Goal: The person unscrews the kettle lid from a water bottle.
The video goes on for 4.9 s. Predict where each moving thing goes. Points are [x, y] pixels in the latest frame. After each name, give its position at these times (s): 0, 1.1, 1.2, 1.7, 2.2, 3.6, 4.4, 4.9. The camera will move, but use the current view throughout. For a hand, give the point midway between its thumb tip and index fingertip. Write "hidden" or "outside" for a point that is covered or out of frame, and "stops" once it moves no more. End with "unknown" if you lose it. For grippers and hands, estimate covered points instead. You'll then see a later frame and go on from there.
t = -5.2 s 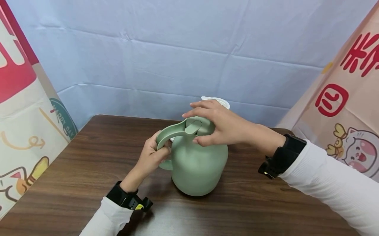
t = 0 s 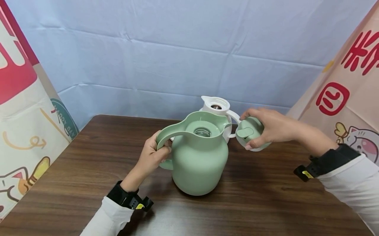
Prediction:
green and white kettle lid: [252, 134] [245, 153] [245, 155] [242, 163] [249, 174] [246, 162] [248, 164] [247, 165]
right hand: [247, 134] [241, 152] [240, 154] [238, 163] [239, 165] [250, 153] [257, 158] [257, 162]

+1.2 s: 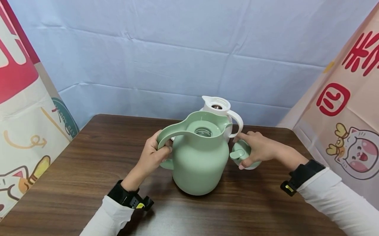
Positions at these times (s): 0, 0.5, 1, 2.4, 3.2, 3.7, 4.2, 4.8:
green and white kettle lid: [245, 155] [243, 163] [249, 174] [246, 162] [248, 164] [248, 165] [247, 168] [243, 173]
right hand: [241, 154] [238, 163] [240, 165] [251, 153] [257, 158] [258, 162] [256, 169] [252, 174]

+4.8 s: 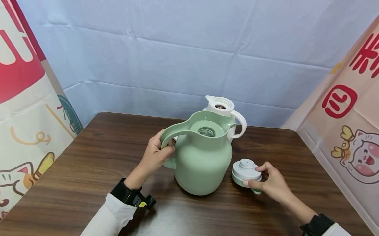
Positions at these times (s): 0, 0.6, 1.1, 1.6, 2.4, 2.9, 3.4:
large green thermos kettle: [203, 155] [203, 156] [203, 156] [203, 156] [219, 155] [230, 153] [242, 151]
green and white kettle lid: [246, 174] [244, 177] [242, 180] [243, 180] [257, 182] [266, 183] [274, 184]
left hand: [178, 145] [178, 146] [178, 145] [178, 145] [195, 145] [208, 144] [222, 143]
right hand: [254, 175] [251, 177] [249, 179] [251, 180] [263, 183] [273, 184] [281, 185]

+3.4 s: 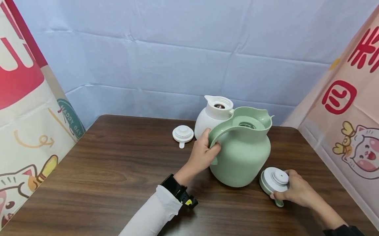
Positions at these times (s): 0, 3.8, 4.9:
large green thermos kettle: [240, 149] [283, 133] [280, 133]
green and white kettle lid: [275, 182] [305, 178] hidden
left hand: [221, 142] [271, 131] unknown
right hand: [283, 183] [317, 172] unknown

